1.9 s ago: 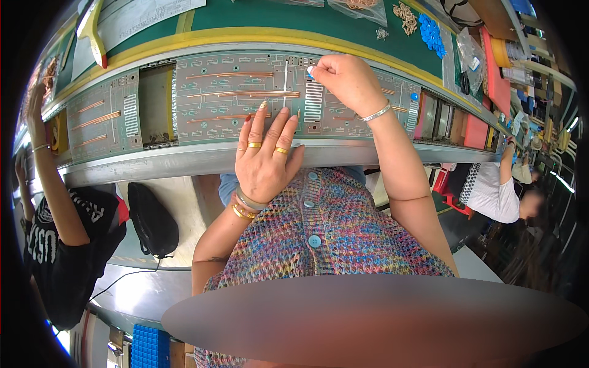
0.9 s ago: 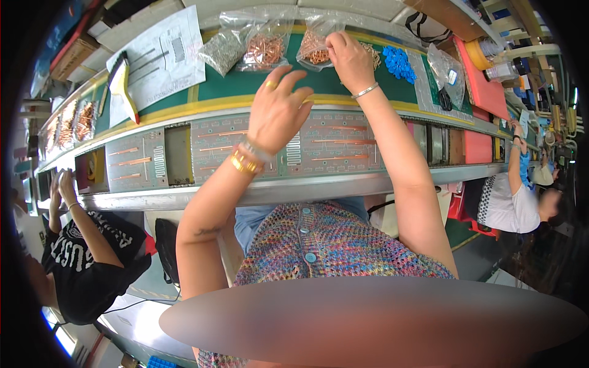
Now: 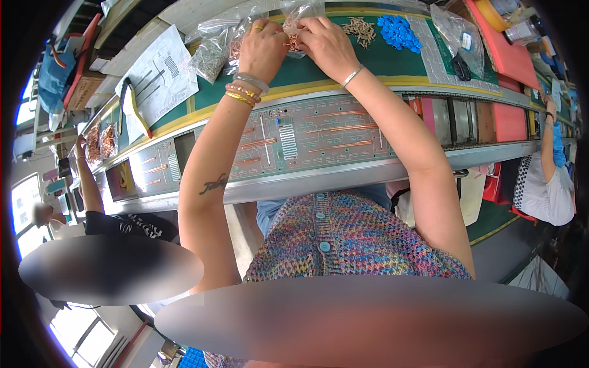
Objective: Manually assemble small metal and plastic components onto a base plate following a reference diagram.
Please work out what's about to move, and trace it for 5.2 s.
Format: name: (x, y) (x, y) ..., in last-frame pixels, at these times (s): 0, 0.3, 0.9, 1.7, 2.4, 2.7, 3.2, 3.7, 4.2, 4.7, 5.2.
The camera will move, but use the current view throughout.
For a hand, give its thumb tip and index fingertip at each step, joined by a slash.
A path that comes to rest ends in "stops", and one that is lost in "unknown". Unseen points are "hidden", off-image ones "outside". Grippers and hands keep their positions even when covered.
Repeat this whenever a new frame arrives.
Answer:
small bent copper piece: hidden hidden (347, 105) (357, 110) (362, 131) (361, 126) (365, 125) (386, 99) (384, 97) hidden hidden
small bent copper piece: hidden hidden hidden hidden hidden hidden hidden hidden (358, 139) (324, 139) (265, 119)
left hand: (284, 44)/(284, 42) (284, 48)/(280, 47) (346, 114)/(344, 110) (354, 120)/(352, 115) (359, 128)/(362, 128) (355, 122)/(356, 119) (361, 126)/(361, 122) (357, 122)/(356, 118) (351, 141)/(353, 134) (315, 145)/(313, 136) (261, 123)/(260, 120)
right hand: (303, 43)/(302, 41) (324, 55)/(327, 50) (392, 102)/(395, 99) (393, 102)/(394, 94) (384, 121)/(385, 116) (390, 101)/(393, 100) (385, 118)/(387, 112) (394, 102)/(397, 99) (394, 100)/(392, 95) (305, 56)/(308, 52) (304, 38)/(304, 33)

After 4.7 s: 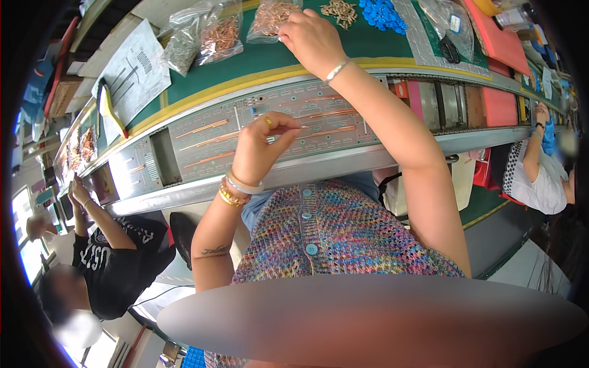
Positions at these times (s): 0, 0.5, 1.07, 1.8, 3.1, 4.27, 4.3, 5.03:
grey base plate with copper strips: (221, 138) (221, 138) (221, 138) (221, 138) (221, 138) (221, 138) (221, 138) (279, 120)
grey base plate with copper strips: (329, 116) (329, 116) (329, 116) (329, 116) (329, 116) (329, 116) (329, 116) (389, 106)
small blue plastic cap: (252, 110) (252, 110) (252, 110) (252, 110) (252, 110) (252, 110) (252, 110) (319, 92)
small bent copper piece: (305, 127) (242, 108) hidden hidden (254, 100) hidden hidden hidden
small bent copper piece: hidden hidden hidden (300, 54) (263, 93) hidden hidden hidden
left hand: (295, 133)/(294, 125) (238, 113)/(236, 110) (250, 107)/(248, 105) (250, 104)/(249, 101) (231, 104)/(232, 101) (245, 123)/(255, 99) (242, 123)/(250, 98) (233, 136)/(222, 138)
right hand: (284, 40)/(287, 36) (282, 22)/(282, 17) (302, 40)/(305, 38) (307, 55)/(314, 55) (283, 100)/(268, 95) (305, 86)/(285, 79) (305, 86)/(286, 80) (247, 202)/(230, 182)

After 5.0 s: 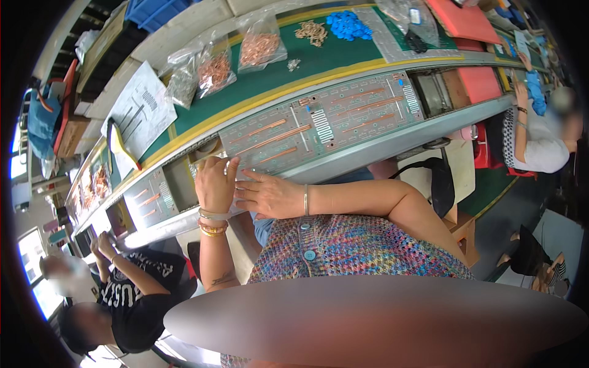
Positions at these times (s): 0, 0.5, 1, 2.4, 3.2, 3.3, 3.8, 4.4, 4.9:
grey base plate with copper strips: (276, 140) (364, 102) (416, 89) hidden hidden hidden hidden hidden hidden
grey base plate with copper strips: (373, 109) (443, 89) hidden hidden hidden hidden hidden hidden hidden
grey base plate with copper strips: (149, 200) (149, 200) (151, 203) (234, 160) stops
small blue plastic cap: (307, 109) (399, 81) hidden hidden hidden hidden hidden hidden hidden
thin copper wire piece: hidden hidden hidden hidden hidden hidden (229, 159) (237, 171) (257, 169)
left hand: (237, 159)/(228, 163) (248, 145)/(237, 133) (152, 203)/(137, 212) (220, 77)/(215, 70) (232, 80)/(229, 81) (234, 92)/(233, 91) (225, 167)/(223, 161) (233, 178)/(230, 174) (252, 175)/(249, 167)
right hand: (258, 219)/(239, 202) (324, 170)/(317, 146) (374, 125)/(372, 106) (235, 74)/(236, 70) (248, 57)/(245, 54) (247, 56)/(244, 52) (265, 115)/(263, 112) (252, 142)/(246, 140) (271, 169)/(265, 165)

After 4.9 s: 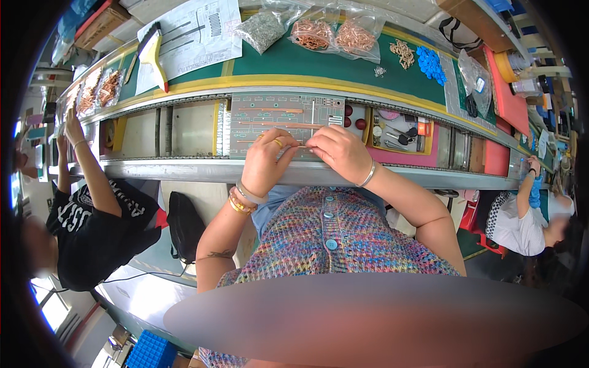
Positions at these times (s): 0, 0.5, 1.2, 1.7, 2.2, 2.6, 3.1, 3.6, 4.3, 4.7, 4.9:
grey base plate with copper strips: (287, 125) (287, 125) (289, 125) (285, 125) (298, 125) (335, 128) stops
thin copper wire piece: (302, 146) (316, 141) (311, 140) (286, 140) hidden hidden hidden hidden hidden hidden hidden
left hand: (295, 149)/(295, 141) (291, 134)/(299, 111) (278, 143)/(281, 117) (283, 165)/(276, 139) (306, 172)/(307, 142) (340, 165)/(344, 147) (339, 158)/(342, 144) (342, 148)/(344, 135) (367, 99)/(375, 87) (352, 113)/(359, 99) (350, 126)/(356, 113)
right hand: (315, 152)/(313, 145) (326, 143)/(325, 138) (317, 143)/(316, 139) (299, 146)/(298, 144) (365, 133)/(363, 127) (388, 89)/(385, 80) (383, 96)/(382, 89) (383, 95)/(383, 87) (382, 97)/(382, 90) stops

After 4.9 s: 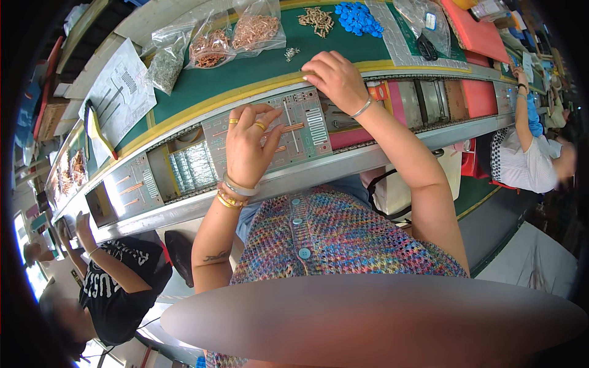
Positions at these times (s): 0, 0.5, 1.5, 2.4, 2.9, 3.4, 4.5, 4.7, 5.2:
small blue plastic cap: hidden hidden hidden hidden hidden hidden (354, 39) (359, 58) (362, 59)
left hand: (280, 127)/(280, 111) (299, 73)/(295, 68) (304, 152)/(316, 152) (264, 104)/(262, 98) (267, 103)/(268, 97) (291, 61)/(292, 55) (291, 135)/(291, 128) (296, 141)/(295, 133) (297, 147)/(293, 140)
right hand: (309, 78)/(310, 73) (336, 54)/(335, 49) (312, 158)/(317, 150) (322, 164)/(320, 146) (324, 161)/(319, 147) (354, 85)/(353, 80) (351, 42)/(358, 38) (353, 58)/(360, 54) (354, 58)/(362, 55)

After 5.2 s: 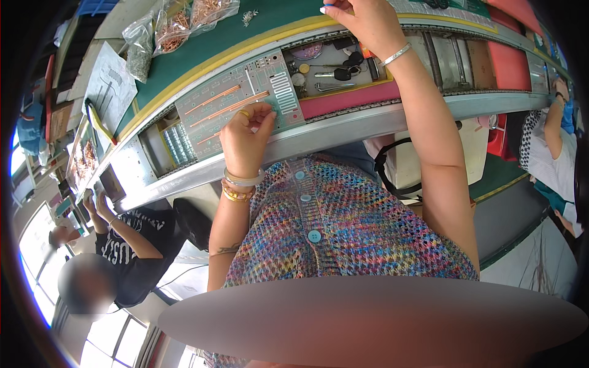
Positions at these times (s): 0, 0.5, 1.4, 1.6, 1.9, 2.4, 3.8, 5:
small blue plastic cap: (327, 7) (313, 12) (277, 72) (274, 72) (271, 72) (265, 73) stops
left hand: (273, 114)/(269, 107) (272, 110)/(270, 104) (284, 107)/(282, 105) (284, 107)/(282, 105) (282, 108)/(279, 106) (275, 113)/(271, 109) (211, 17)/(216, 12) (207, 30)/(205, 27)
right hand: (327, 9)/(337, 4) (321, 16)/(328, 11) (289, 70)/(300, 68) (287, 70)/(298, 67) (278, 69)/(287, 66) (296, 31)/(303, 31) (227, 17)/(225, 15) (226, 20)/(231, 14)

